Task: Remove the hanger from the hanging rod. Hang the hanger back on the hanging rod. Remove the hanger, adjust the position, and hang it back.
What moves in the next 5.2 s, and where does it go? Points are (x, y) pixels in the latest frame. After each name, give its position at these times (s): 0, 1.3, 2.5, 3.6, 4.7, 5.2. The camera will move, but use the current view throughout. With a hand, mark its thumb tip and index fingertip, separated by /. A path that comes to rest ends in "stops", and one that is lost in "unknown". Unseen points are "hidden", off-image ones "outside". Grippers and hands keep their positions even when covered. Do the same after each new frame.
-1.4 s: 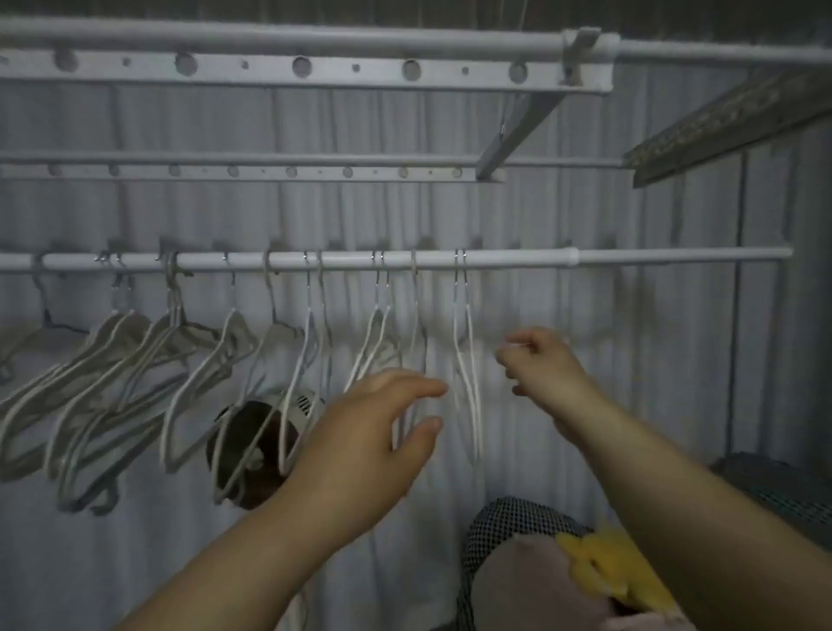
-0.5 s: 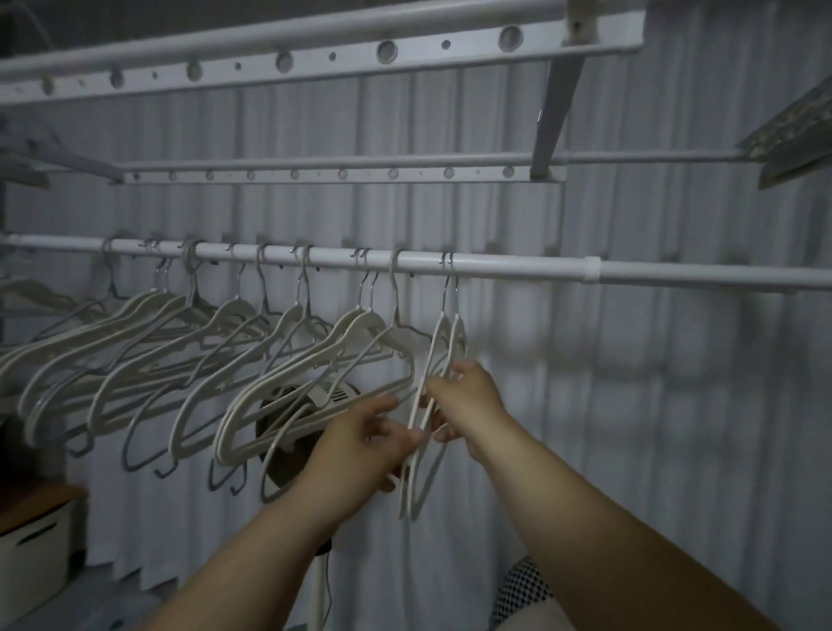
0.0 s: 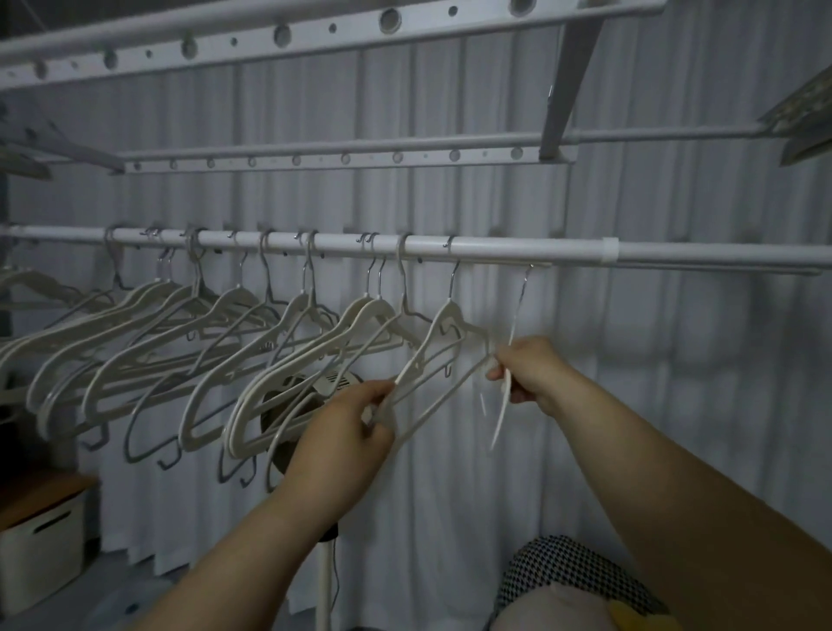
white plastic hanger: (504, 390) outside (559, 366) (608, 437) stops
white plastic hanger: (435, 371) (437, 354) (437, 354) (421, 357) (415, 483) outside
left hand: (377, 411)/(395, 366) (337, 598)/outside (495, 340)/(492, 327) (430, 363)/(406, 338) (367, 429)/(359, 459) outside
right hand: (499, 358)/(494, 369) (603, 512)/(588, 507) (592, 270)/(579, 231) (557, 265)/(556, 216) (514, 312)/(503, 273) (377, 413)/(397, 458)

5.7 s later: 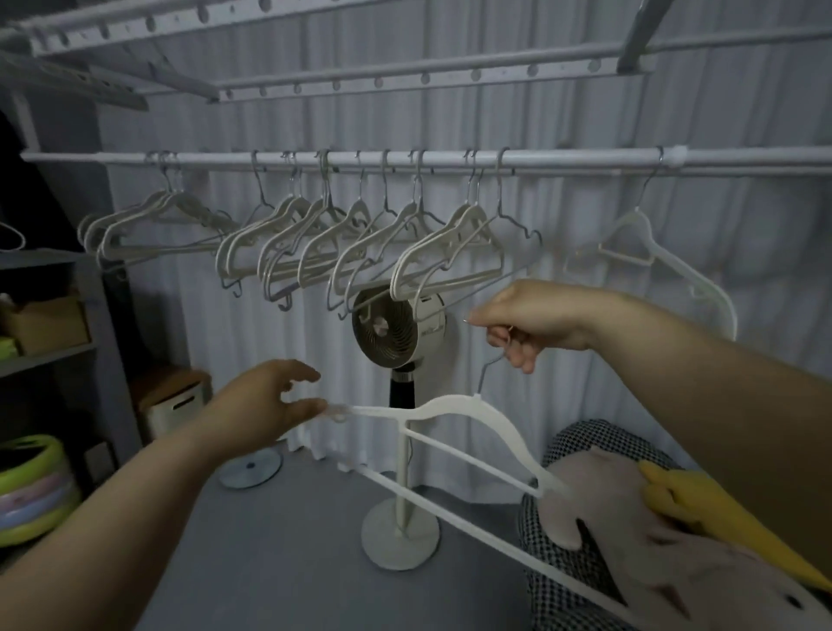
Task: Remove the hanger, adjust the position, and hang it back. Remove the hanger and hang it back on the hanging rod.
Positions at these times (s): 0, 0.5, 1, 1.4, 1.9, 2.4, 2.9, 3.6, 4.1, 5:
white plastic hanger: (468, 479) (464, 467) (491, 403) (538, 276) (588, 249) (619, 267) (638, 262) stops
gray wire hanger: (481, 267) (481, 267) (481, 267) (481, 267) (481, 267) (481, 267) (481, 267) (481, 267) (475, 263) (568, 275)
white plastic hanger: (451, 254) (451, 254) (451, 254) (451, 254) (451, 254) (451, 254) (451, 254) (452, 255) (444, 252) (490, 249)
left hand: (331, 395)/(325, 369) (520, 523)/(497, 431) (470, 389)/(484, 390) (522, 254)/(534, 245) (574, 223)/(570, 221) (599, 249)/(596, 242) (607, 227)/(594, 231) (428, 237)/(416, 219) (411, 238)/(418, 219) (462, 226)/(455, 225)
right hand: (459, 317)/(495, 335) (499, 306)/(504, 318) (570, 250)/(570, 258) (677, 150)/(668, 133) (653, 170)/(648, 151) (654, 179)/(649, 153) (645, 180)/(645, 146) (508, 158)/(502, 133) (497, 167)/(494, 152) (579, 170)/(559, 145)

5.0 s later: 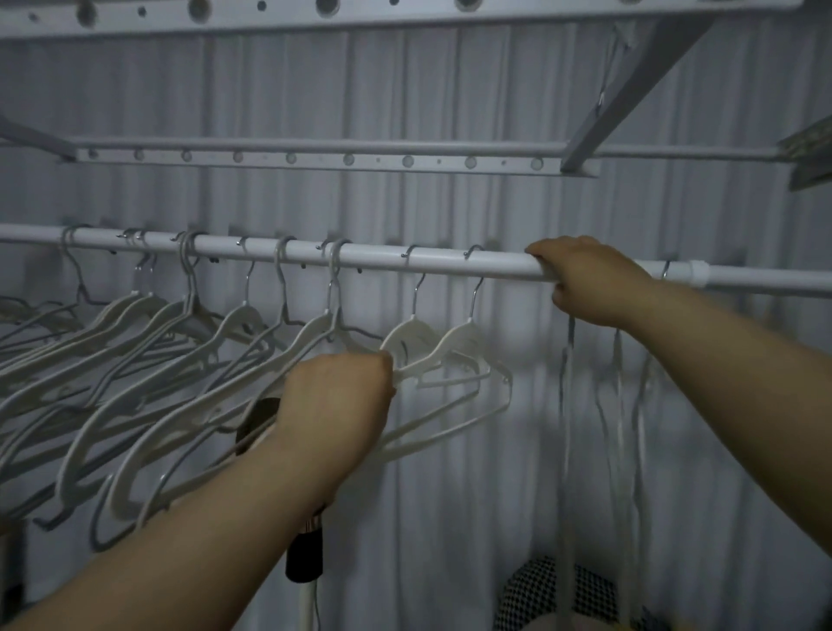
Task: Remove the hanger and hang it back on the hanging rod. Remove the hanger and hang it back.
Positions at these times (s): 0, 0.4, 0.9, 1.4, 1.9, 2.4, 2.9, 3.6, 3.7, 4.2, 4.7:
gray wire hanger: (567, 449) (643, 452) stops
white plastic hanger: (435, 390) (453, 416) (448, 560) outside hidden outside (518, 499) (529, 442) (543, 439) (590, 466) (590, 466)
white plastic hanger: (397, 364) (397, 364) (397, 364) (397, 364) (397, 364) (397, 364) (397, 364) (397, 364) (397, 364) (391, 402) (399, 382)
left hand: (392, 361)/(381, 358) (419, 366)/(407, 362) (356, 509)/(363, 518) outside unknown
right hand: (555, 282)/(522, 247) (571, 282)/(530, 246) (484, 381)/(465, 350) outside unknown

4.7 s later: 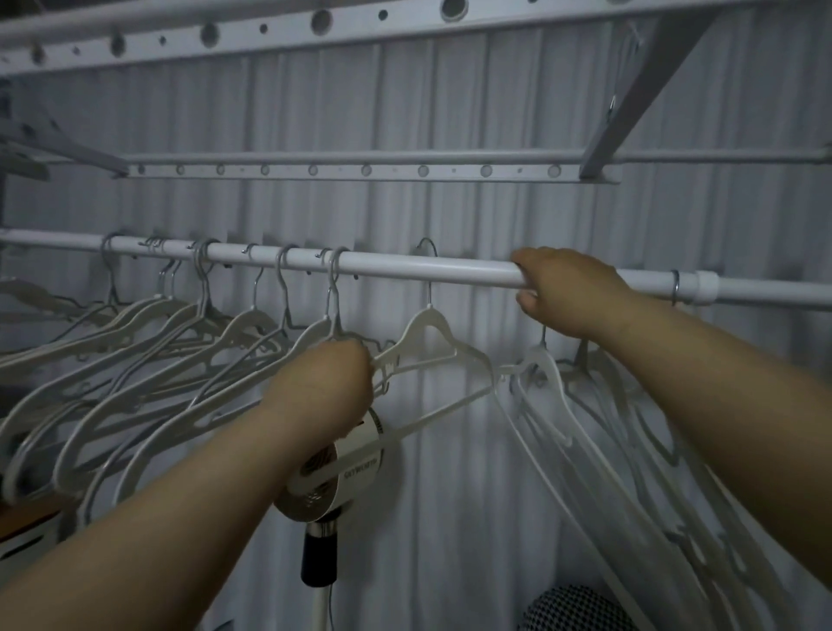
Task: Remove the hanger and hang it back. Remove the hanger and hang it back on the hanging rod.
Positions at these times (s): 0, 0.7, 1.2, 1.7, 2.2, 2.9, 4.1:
white plastic hanger: (397, 390) (342, 564) outside hidden outside (382, 460) (422, 457)
left hand: (354, 368)/(357, 385) (260, 505)/(294, 490) outside unknown
right hand: (515, 287)/(509, 264) (401, 389)/(382, 348) (196, 514)/(211, 589) unknown

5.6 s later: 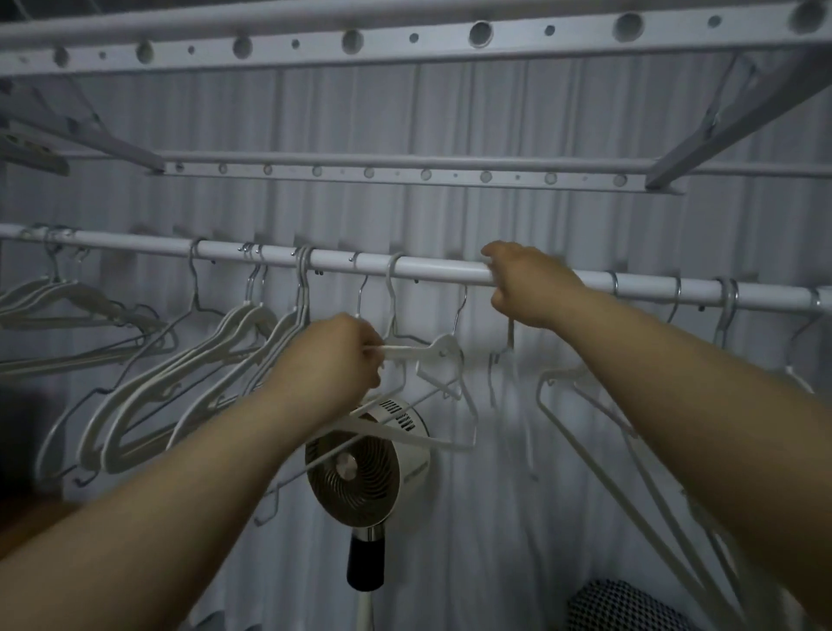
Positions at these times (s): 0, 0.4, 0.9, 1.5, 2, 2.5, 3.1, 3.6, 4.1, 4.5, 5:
gray wire hanger: (514, 390) (550, 481) (550, 481) (550, 481) (550, 481) (550, 481) (550, 481) (562, 460) (549, 468) (549, 468) hidden
white plastic hanger: (403, 390) (414, 479) outside outside hidden outside (302, 613) (410, 417) (427, 429) stops
white plastic hanger: (318, 364) (318, 364) (318, 364) (318, 364) (318, 364) (318, 364) (318, 364) (318, 364) (318, 364) (304, 371) (287, 378)
left hand: (372, 347)/(383, 364) (379, 395)/(387, 407) (161, 560)/(146, 580) outside unknown
right hand: (497, 288)/(484, 255) (501, 327)/(475, 281) (442, 384)/(438, 388) (286, 624)/outside outside (357, 497)/(341, 473) (461, 406)/(440, 385) (518, 339)/(492, 303) (503, 320)/(489, 276) (497, 326)/(478, 278) (385, 288)/(378, 247)

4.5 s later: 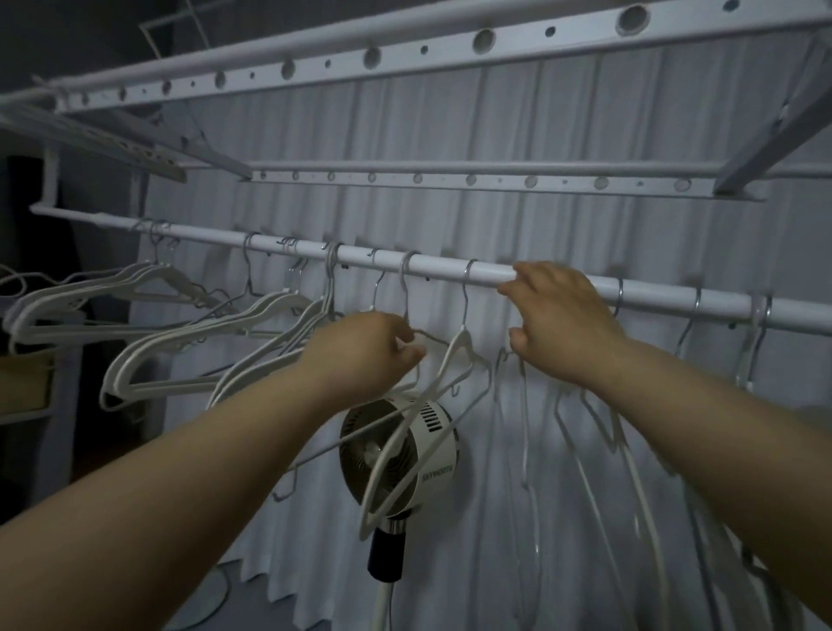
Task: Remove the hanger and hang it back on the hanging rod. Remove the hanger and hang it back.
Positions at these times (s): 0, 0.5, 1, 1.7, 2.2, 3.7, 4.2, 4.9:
gray wire hanger: (370, 397) (370, 397) (350, 383) (404, 380) (404, 380) hidden hidden hidden
white plastic hanger: (310, 363) (302, 356) (285, 354) (320, 365) (151, 461) outside outside (84, 526)
left hand: (427, 339)/(413, 334) (275, 355)/(278, 335) (254, 333)/(256, 341) (307, 323)/(310, 330) (125, 387)/(109, 413) outside outside (38, 498)/(115, 465)
right hand: (505, 327)/(492, 278) (398, 282)/(399, 244) (400, 278)/(409, 256) (435, 284)/(433, 251) (330, 314)/(332, 281) outside outside (266, 324)/(278, 317)

